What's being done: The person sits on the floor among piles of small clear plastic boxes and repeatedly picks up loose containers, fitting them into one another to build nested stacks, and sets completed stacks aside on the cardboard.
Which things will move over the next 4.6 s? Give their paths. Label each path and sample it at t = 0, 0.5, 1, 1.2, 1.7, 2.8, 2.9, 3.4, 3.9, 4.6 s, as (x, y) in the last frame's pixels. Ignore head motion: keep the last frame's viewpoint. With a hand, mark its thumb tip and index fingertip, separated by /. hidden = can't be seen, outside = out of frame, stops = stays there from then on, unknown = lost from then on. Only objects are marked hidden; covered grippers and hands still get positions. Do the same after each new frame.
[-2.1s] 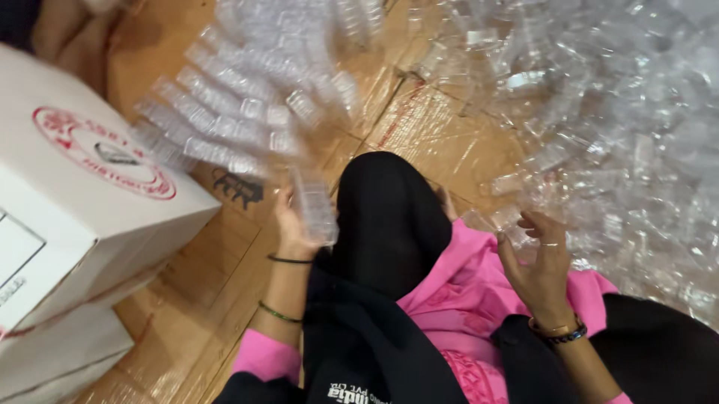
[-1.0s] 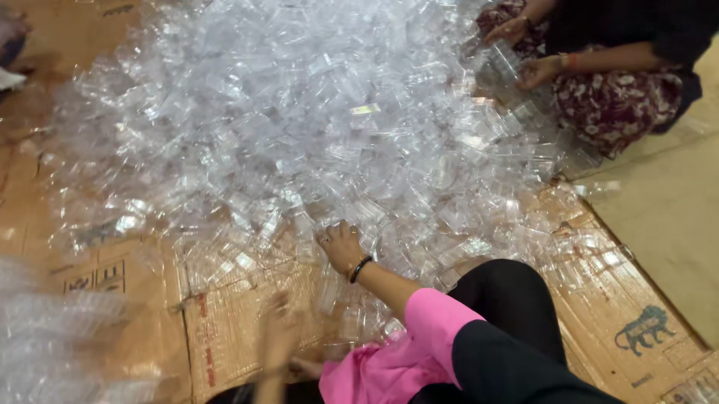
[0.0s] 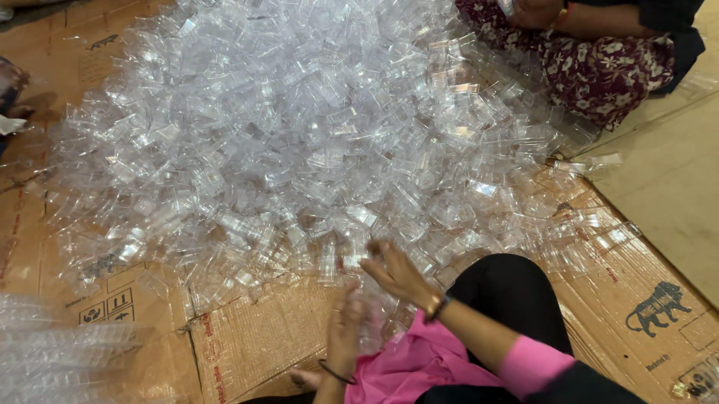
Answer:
stack of clear plastic boxes: (359, 314) (342, 327) (383, 339) (365, 333) (333, 327) (332, 364) (331, 369) (343, 370) (357, 368) (326, 376)
small clear plastic box: hidden (379, 242) (374, 276) hidden hidden hidden hidden hidden hidden hidden
small clear plastic box: hidden hidden hidden hidden (355, 215) (385, 281) (389, 280) (402, 367) (332, 321) hidden
left hand: (362, 303)/(347, 279) (345, 324)/(330, 296) (389, 333)/(367, 297) (363, 324)/(345, 294) (329, 310)/(319, 293) (327, 356)/(316, 331) (326, 363)/(318, 337) (349, 377)/(328, 342) (372, 377)/(340, 335) (287, 362)/(323, 334)
right hand: (361, 265)/(367, 247) (382, 253)/(380, 240) (384, 290)/(383, 293) (368, 287)/(360, 293) (355, 237)/(355, 219) (393, 291)/(388, 262) (400, 286)/(400, 258) (371, 341)/(369, 348) (350, 331)/(343, 331) (559, 266)/(564, 260)

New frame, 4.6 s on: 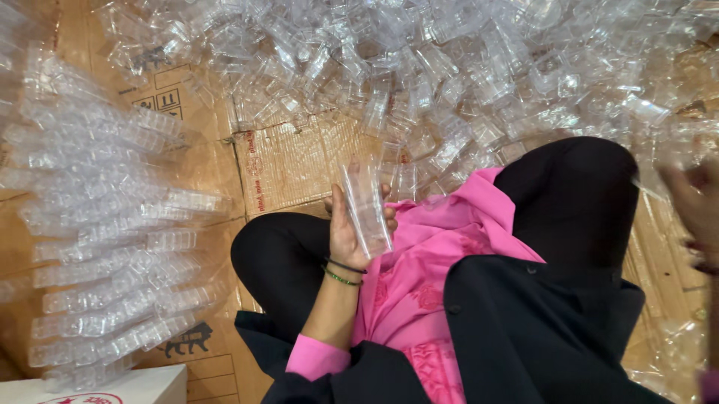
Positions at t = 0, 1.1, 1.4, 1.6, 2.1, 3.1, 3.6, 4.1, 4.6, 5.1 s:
stack of clear plastic boxes: (366, 210) (388, 259) (360, 210) (370, 204) (396, 207) (392, 214) (394, 191) (385, 182) (384, 184) (398, 194)
small clear plastic box: hidden hidden (414, 138) (420, 145) (406, 170) hidden hidden hidden hidden hidden
left hand: (332, 188)/(371, 173) (364, 223)/(399, 228) (333, 189)/(362, 178) (344, 183)/(355, 163) (387, 183)/(392, 164) (400, 198)/(392, 189) (385, 175)/(387, 175) (370, 199)/(368, 179) (364, 198)/(368, 183) (384, 204)/(382, 178)
right hand: (653, 174)/(662, 169) (409, 198)/(398, 199) (415, 146)/(424, 136) (415, 150)/(416, 144) (411, 175)/(407, 166) (405, 184)/(400, 157) (409, 179)/(404, 150) (435, 147)/(415, 134) (420, 167)/(410, 154) (423, 164)/(411, 157)

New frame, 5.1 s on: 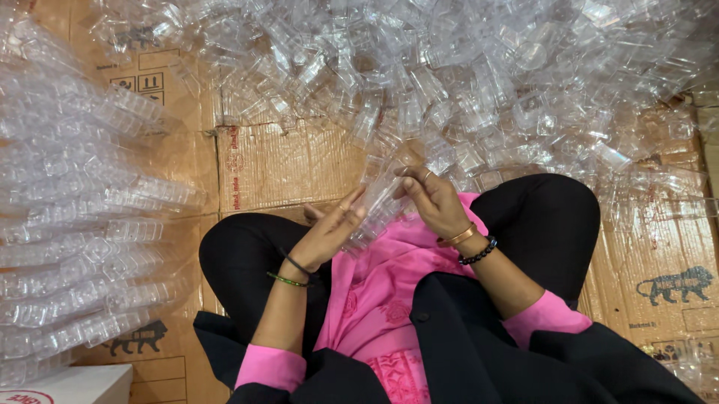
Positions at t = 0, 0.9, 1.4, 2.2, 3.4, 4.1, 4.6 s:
stack of clear plastic boxes: (377, 210) (340, 172) (370, 200) (340, 169) (378, 218) (350, 182) (352, 186)
left hand: (363, 217)/(364, 192) (314, 154)/(320, 145) (342, 166)/(331, 158) (337, 175)/(305, 143) (373, 226)/(347, 156) (353, 203)/(308, 133) (313, 179)/(302, 149)
right hand: (405, 184)/(394, 175) (375, 222)/(371, 197) (368, 193)/(373, 180) (408, 185)/(393, 174) (393, 131)/(398, 140) (381, 212)/(378, 179) (368, 229)/(385, 192)

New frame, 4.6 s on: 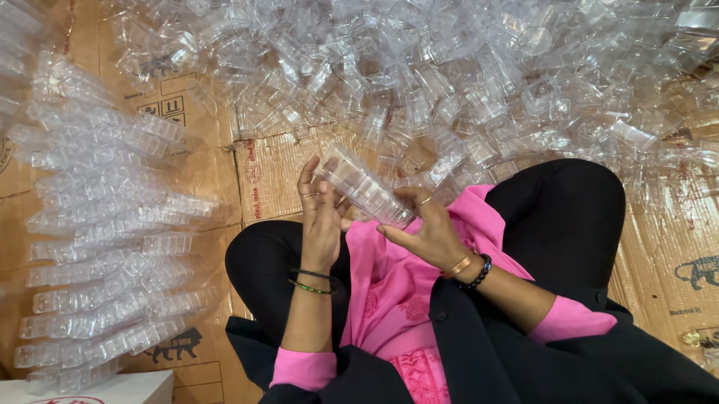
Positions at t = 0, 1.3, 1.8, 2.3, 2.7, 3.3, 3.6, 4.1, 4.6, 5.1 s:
stack of clear plastic boxes: (364, 189) (354, 209) (284, 248) (224, 272) (186, 278) hidden hidden hidden hidden hidden
stack of clear plastic boxes: hidden hidden hidden hidden hidden hidden (353, 190) (411, 238) (396, 200) (344, 191)
left hand: (326, 185)/(314, 157) (323, 196)/(359, 181) (246, 236)/(275, 215) (220, 278)/(221, 264) (206, 273)/(217, 257) (368, 209)/(362, 196) (359, 194)/(348, 190) (411, 253)/(414, 207) (368, 192)/(377, 186) (343, 177)/(336, 162)
right hand: (383, 230)/(398, 192) (374, 256)/(365, 241) (386, 247)/(384, 213) (390, 207)/(389, 180) (428, 170)/(429, 153) (364, 190)/(359, 164) (372, 163)/(364, 148) (417, 246)/(408, 230) (412, 194)/(410, 178) (396, 151)/(385, 134)

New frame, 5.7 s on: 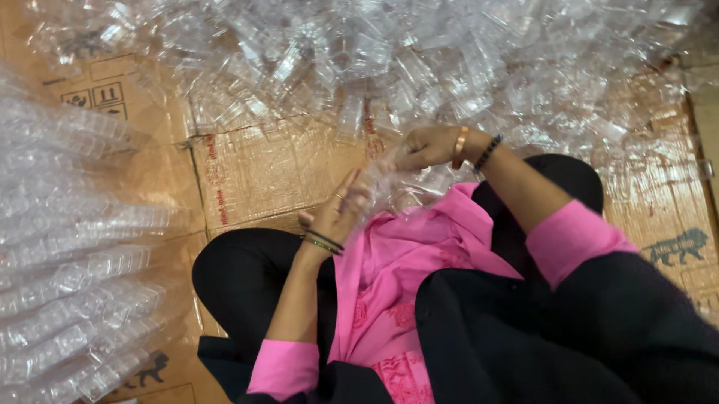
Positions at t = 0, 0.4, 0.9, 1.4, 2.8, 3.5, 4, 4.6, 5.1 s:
stack of clear plastic boxes: (362, 208) (375, 234) (336, 207) (356, 253) (379, 245) (355, 257) (372, 238) (341, 172) (359, 173)
small clear plastic box: (385, 172) (417, 214) hidden hidden hidden hidden hidden hidden hidden
small clear plastic box: hidden (429, 136) (420, 139) (429, 164) (401, 200) (426, 162) (388, 208) hidden hidden
left hand: (361, 201)/(352, 170) (371, 213)/(377, 184) (320, 188)/(353, 185) (333, 245)/(367, 214) (356, 217)/(393, 216) (339, 213)/(382, 218) (347, 201)/(393, 214) (300, 166)/(288, 148) (305, 166)/(300, 154)
right hand: (399, 169)/(415, 173) (382, 212)/(392, 197) (433, 127)/(433, 136) (453, 161)/(446, 162) (411, 195)/(405, 176) (444, 158)/(427, 157) (393, 197)/(380, 190) (377, 224)/(379, 183) (420, 180)/(390, 175)

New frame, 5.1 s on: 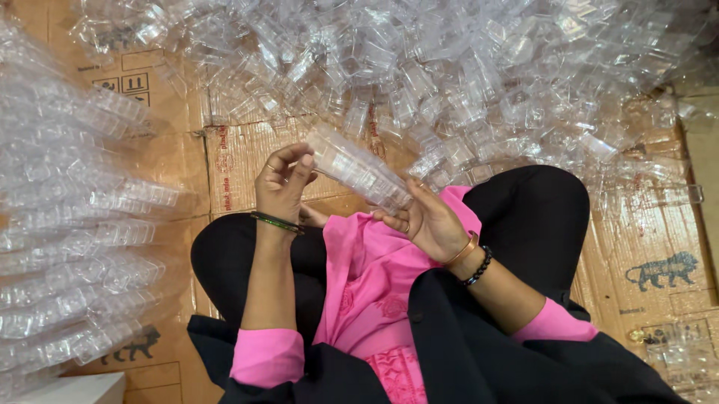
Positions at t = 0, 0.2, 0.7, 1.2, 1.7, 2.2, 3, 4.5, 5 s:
stack of clear plastic boxes: (357, 171) (361, 176) (370, 186) (377, 187) (371, 192) (365, 181) (198, 288) (138, 301) hidden
left hand: (307, 159)/(304, 148) (311, 159)/(310, 153) (324, 182)/(322, 177) (325, 183)/(323, 171) (320, 191)/(319, 173) (335, 232)/(295, 176) (222, 275)/(192, 300) (180, 274)/(134, 353) (198, 281)/(147, 326)
right hand: (414, 181)/(387, 175) (419, 180)/(392, 174) (424, 179)/(400, 182) (433, 178)/(414, 157) (408, 204)/(406, 163) (391, 181)/(389, 146) (229, 289)/(201, 258) (251, 288)/(239, 282) (334, 189)/(330, 159)

